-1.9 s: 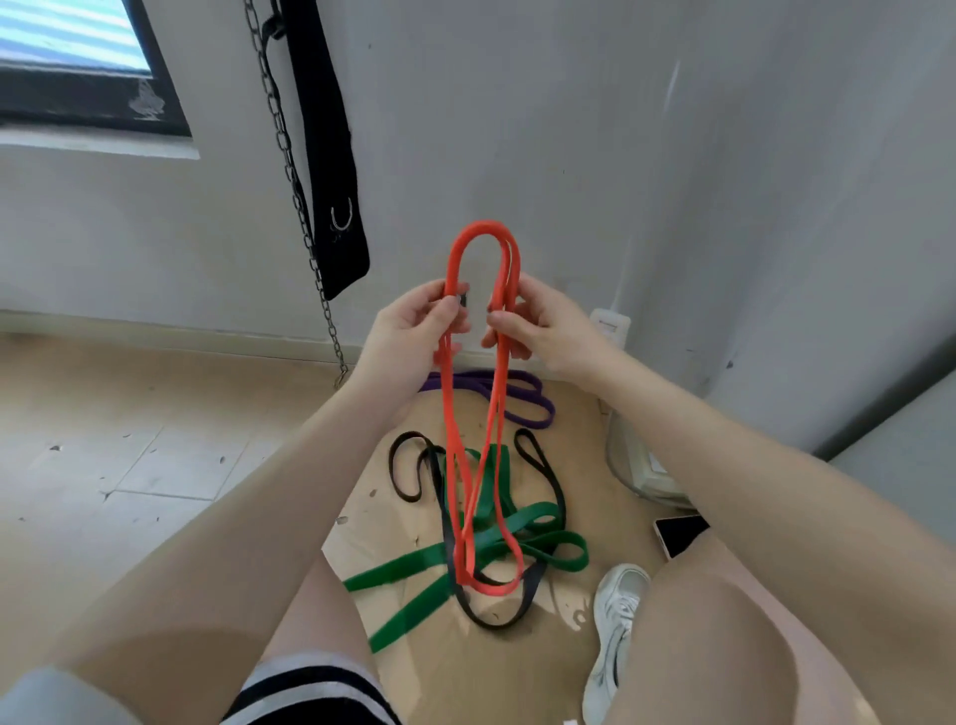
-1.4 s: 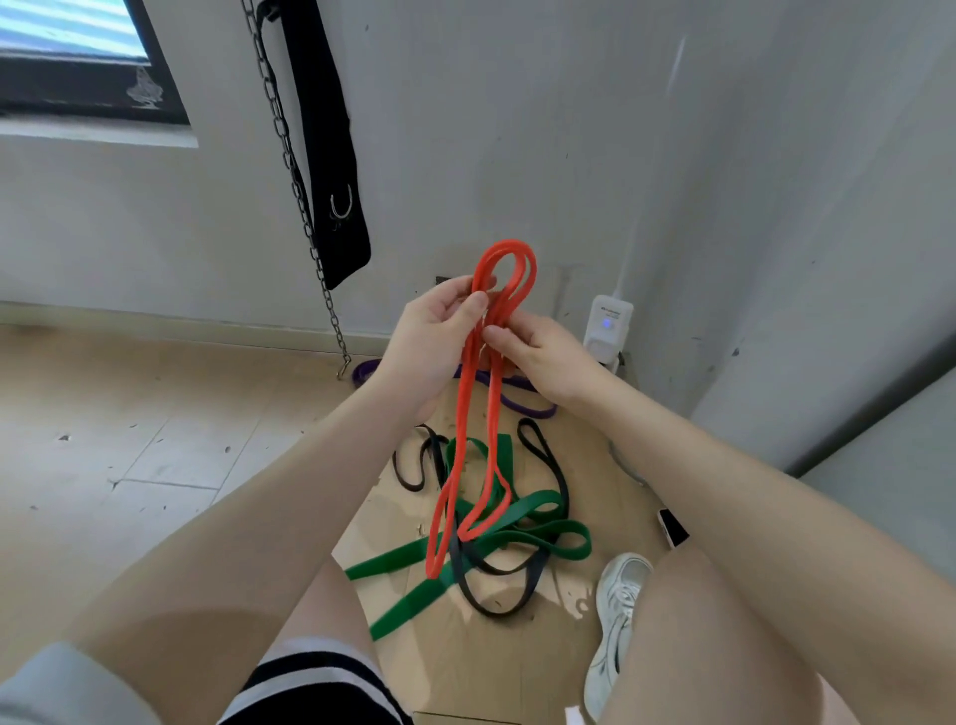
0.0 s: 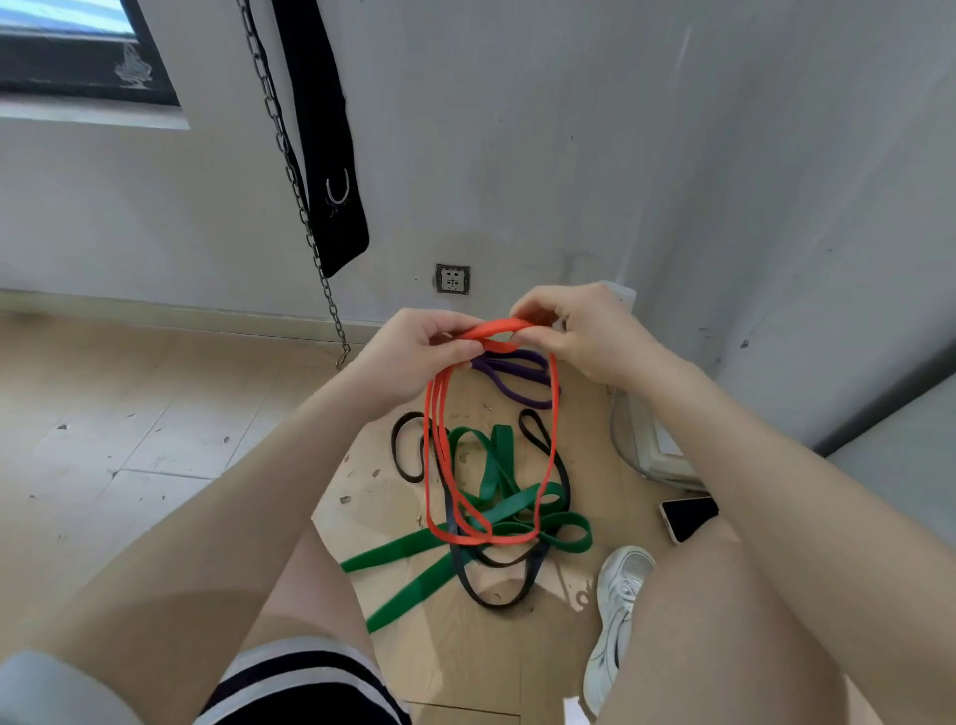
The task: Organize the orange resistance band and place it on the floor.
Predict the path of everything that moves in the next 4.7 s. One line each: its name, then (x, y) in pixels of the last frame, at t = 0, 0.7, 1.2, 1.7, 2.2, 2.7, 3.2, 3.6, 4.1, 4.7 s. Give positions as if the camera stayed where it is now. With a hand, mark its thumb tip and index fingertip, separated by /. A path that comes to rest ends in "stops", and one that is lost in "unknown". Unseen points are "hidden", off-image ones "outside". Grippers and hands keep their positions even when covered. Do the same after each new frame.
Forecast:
orange resistance band: (442, 419) (476, 422) (482, 418) (484, 404) (499, 427) (512, 405) (496, 432) (512, 384) (455, 358) (461, 425)
left hand: (483, 341)/(505, 331) (496, 341)/(495, 314) (481, 320)/(481, 291) (502, 334)/(494, 314) (519, 321)/(495, 313) (511, 303)/(500, 298) (508, 295)/(489, 285) (458, 250)/(437, 248) (378, 336)/(371, 345) (351, 406)/(315, 409)
right hand: (508, 331)/(503, 329) (481, 297)/(484, 281) (498, 278)/(512, 269) (503, 278)/(510, 259) (503, 273)/(516, 250) (538, 255)/(549, 240) (512, 308)/(536, 273) (500, 388)/(523, 350) (461, 341)/(455, 338) (408, 407)/(409, 394)

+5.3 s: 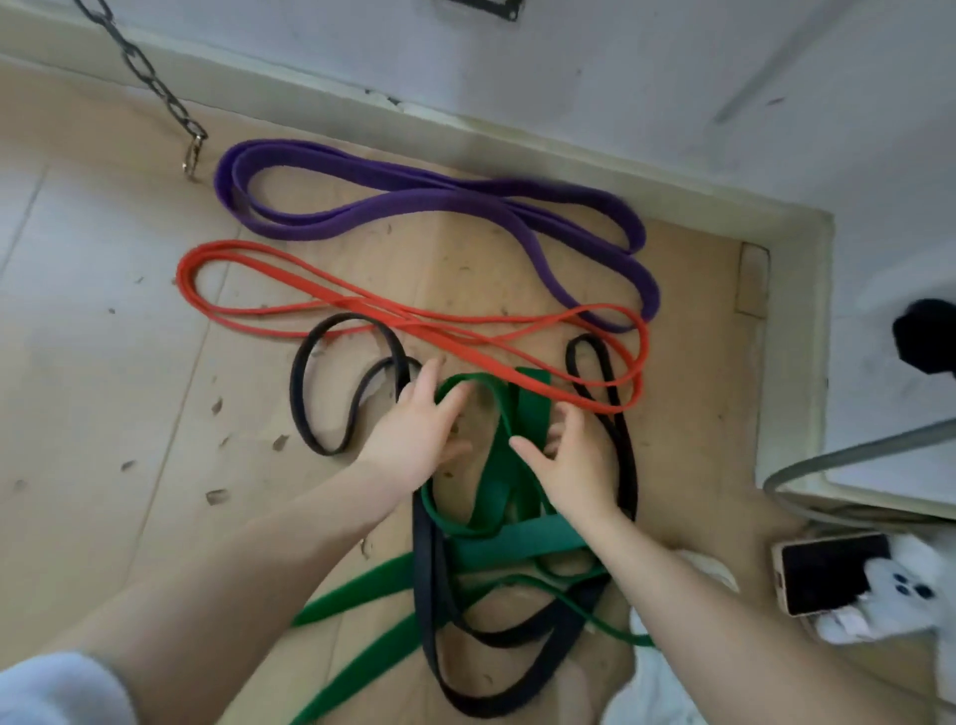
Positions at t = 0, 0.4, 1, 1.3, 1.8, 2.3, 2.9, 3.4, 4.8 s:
orange resistance band: (421, 321) (421, 321) (425, 335) (423, 323) (414, 339) (397, 353) (425, 371) (425, 371) (439, 341)
black resistance band: (429, 553) (432, 587) (432, 573) stops
green resistance band: (508, 538) (478, 553) (492, 567) stops
left hand: (458, 442)/(461, 390) (387, 491)/(453, 442) (501, 448)/(513, 436) (527, 347)/(532, 338) (453, 405)/(477, 376) (386, 448)/(382, 404) (522, 449)/(528, 433) (544, 407)/(564, 396) (351, 379)/(336, 351)
right hand: (510, 437)/(551, 405) (484, 519)/(489, 516) (599, 431)/(607, 412) (607, 493)/(608, 481) (598, 390)/(622, 371) (592, 420)/(587, 393) (580, 476)/(588, 485) (655, 330)/(658, 324) (435, 409)/(438, 352)

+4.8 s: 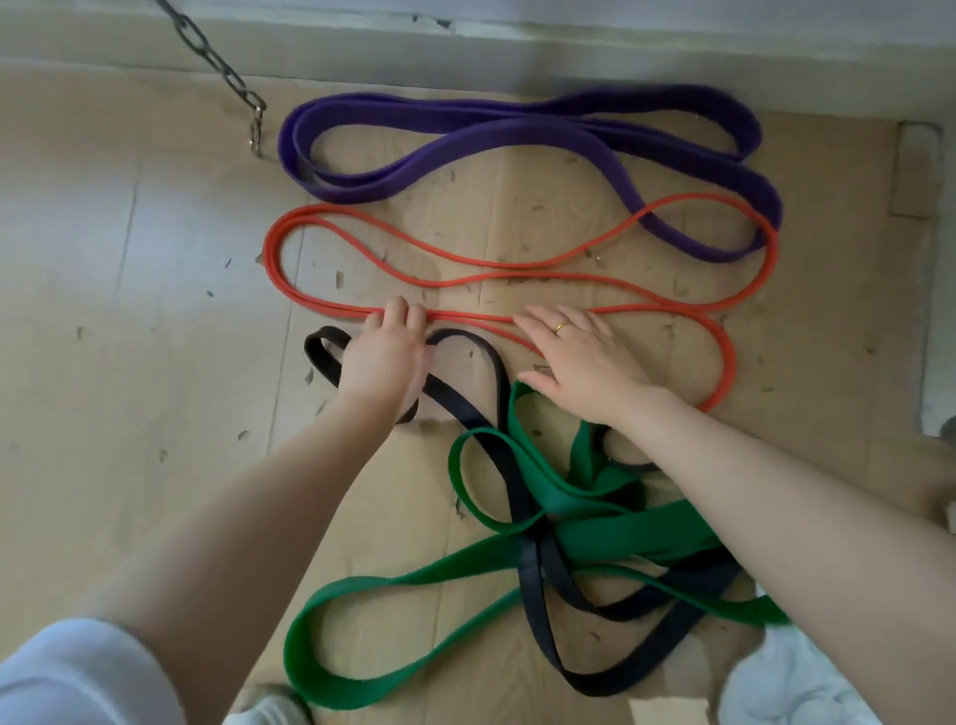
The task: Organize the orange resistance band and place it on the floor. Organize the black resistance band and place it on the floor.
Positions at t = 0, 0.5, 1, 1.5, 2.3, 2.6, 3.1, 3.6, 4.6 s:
orange resistance band: (515, 292) (492, 279) (526, 275) (527, 282) (399, 239) (391, 240) (420, 263) hidden hidden
black resistance band: (535, 538) (535, 538) (535, 538) (535, 538) (535, 538) (535, 538) (526, 501) outside hidden
left hand: (429, 339)/(412, 313) (398, 299)/(411, 242) (496, 292)/(508, 251) (491, 288)/(493, 267) (334, 260)/(336, 226) (307, 241)/(295, 230) (316, 283)/(287, 204) (219, 496)/(397, 440) unknown
right hand: (518, 364)/(515, 303) (526, 296)/(515, 282) (635, 257)/(598, 226) (625, 278)/(617, 229) (449, 254)/(453, 228) (447, 249)/(453, 225) (396, 358)/(398, 320) (415, 633)/(347, 548) unknown

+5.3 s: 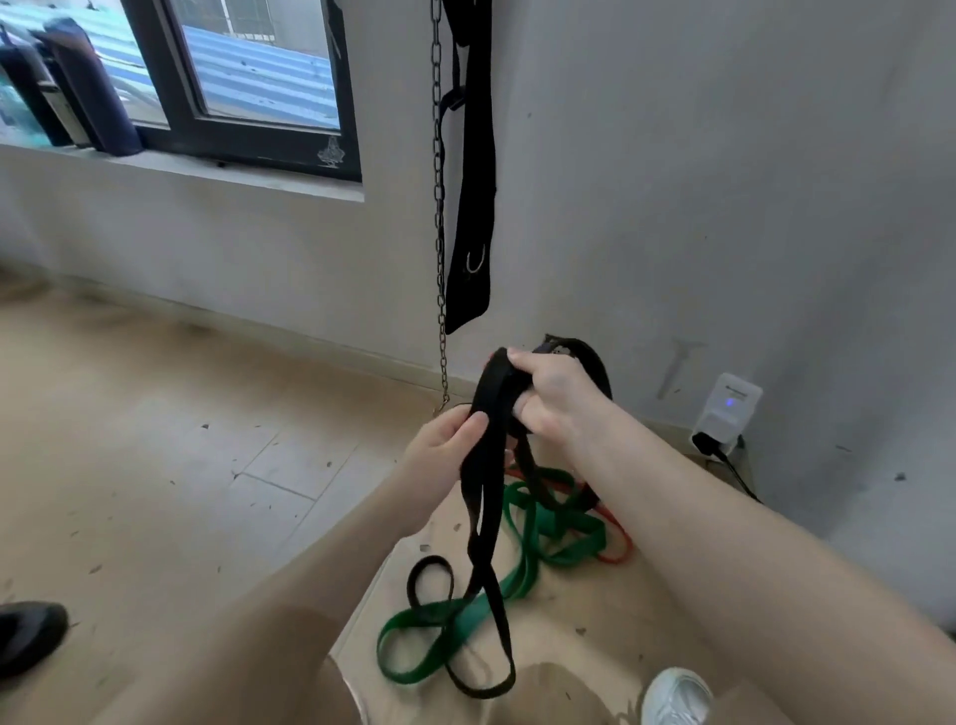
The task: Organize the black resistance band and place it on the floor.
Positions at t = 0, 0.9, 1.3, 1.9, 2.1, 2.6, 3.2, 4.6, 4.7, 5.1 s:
black resistance band: (485, 463) (493, 464) (499, 417) (498, 515) (511, 531) (517, 434) (560, 524) (516, 401) (510, 400) (492, 396)
left hand: (482, 414)/(508, 421) (434, 388)/(456, 403) (485, 414)/(493, 391) (444, 324)/(461, 305) (436, 349)/(451, 318) (483, 277)/(485, 260) (530, 405)/(531, 383) (512, 154)/(511, 149) (504, 174)/(502, 168) (434, 221)/(423, 217)
right hand: (504, 352)/(490, 354) (491, 420)/(491, 402) (503, 321)/(500, 323) (584, 342)/(578, 318) (593, 335)/(590, 313) (483, 449)/(483, 423) (536, 398)/(527, 366) (487, 414)/(517, 349) (487, 384)/(528, 327) (464, 434)/(473, 400)

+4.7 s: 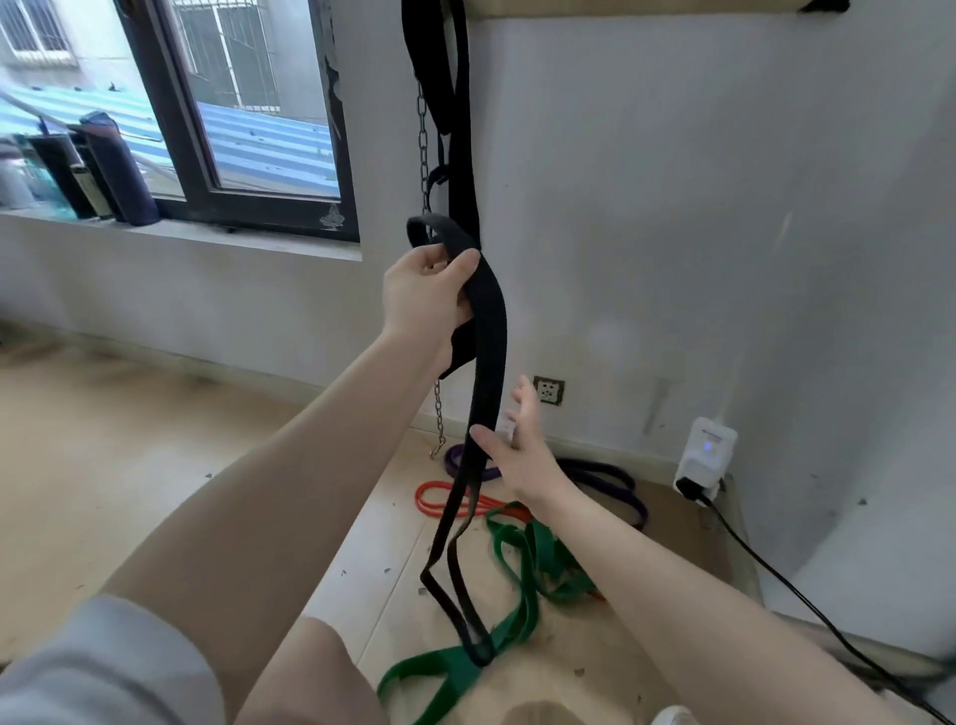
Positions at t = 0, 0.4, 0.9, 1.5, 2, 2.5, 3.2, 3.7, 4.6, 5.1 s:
black resistance band: (478, 441) (473, 441) (492, 512) (485, 479) (506, 513) (502, 509) (535, 528) (543, 566) (556, 541) (542, 522)
left hand: (473, 255)/(471, 250) (418, 291)/(409, 287) (485, 468)/(499, 472) (500, 380)/(496, 369) (487, 405)/(479, 402) (491, 410)/(493, 412) (482, 460)/(469, 480) (558, 426)/(559, 404) (523, 425)/(523, 403) (544, 426)/(527, 411)
right hand: (468, 427)/(504, 375) (450, 473)/(458, 441) (489, 434)/(492, 437) (494, 441)/(497, 421) (502, 460)/(514, 417) (513, 460)/(513, 458) (519, 466)/(511, 441) (554, 427)/(559, 403) (556, 404)/(573, 395) (559, 411)/(581, 402)

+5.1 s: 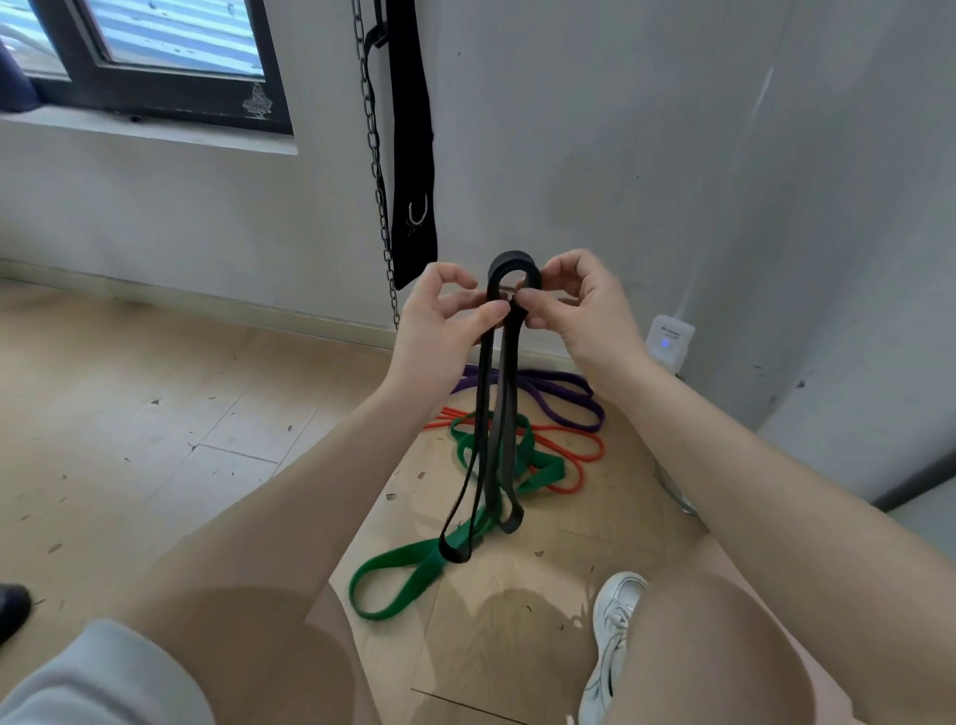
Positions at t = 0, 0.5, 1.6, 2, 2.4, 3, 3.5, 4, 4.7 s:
black resistance band: (499, 404) (483, 402) (521, 380) (532, 406) (406, 413) (338, 477) (375, 484) (381, 487) (378, 473)
green resistance band: (485, 501) (485, 501) (485, 501) (485, 501) (485, 501) (485, 501) (485, 501) (476, 422) (515, 496)
left hand: (500, 306)/(481, 289) (492, 325)/(486, 313) (446, 292)/(425, 288) (457, 360)/(437, 364) (342, 398)/(328, 403) (285, 478)/(268, 490) (423, 514)/(424, 482) (441, 521)/(445, 505) (440, 473)/(440, 471)
right hand: (515, 289)/(538, 276) (505, 304)/(514, 296) (505, 381)/(514, 365) (519, 409)/(523, 395) (396, 418)/(398, 409) (337, 476)/(341, 471) (453, 462)/(443, 459) (505, 486)/(483, 487) (546, 601)/(548, 565)

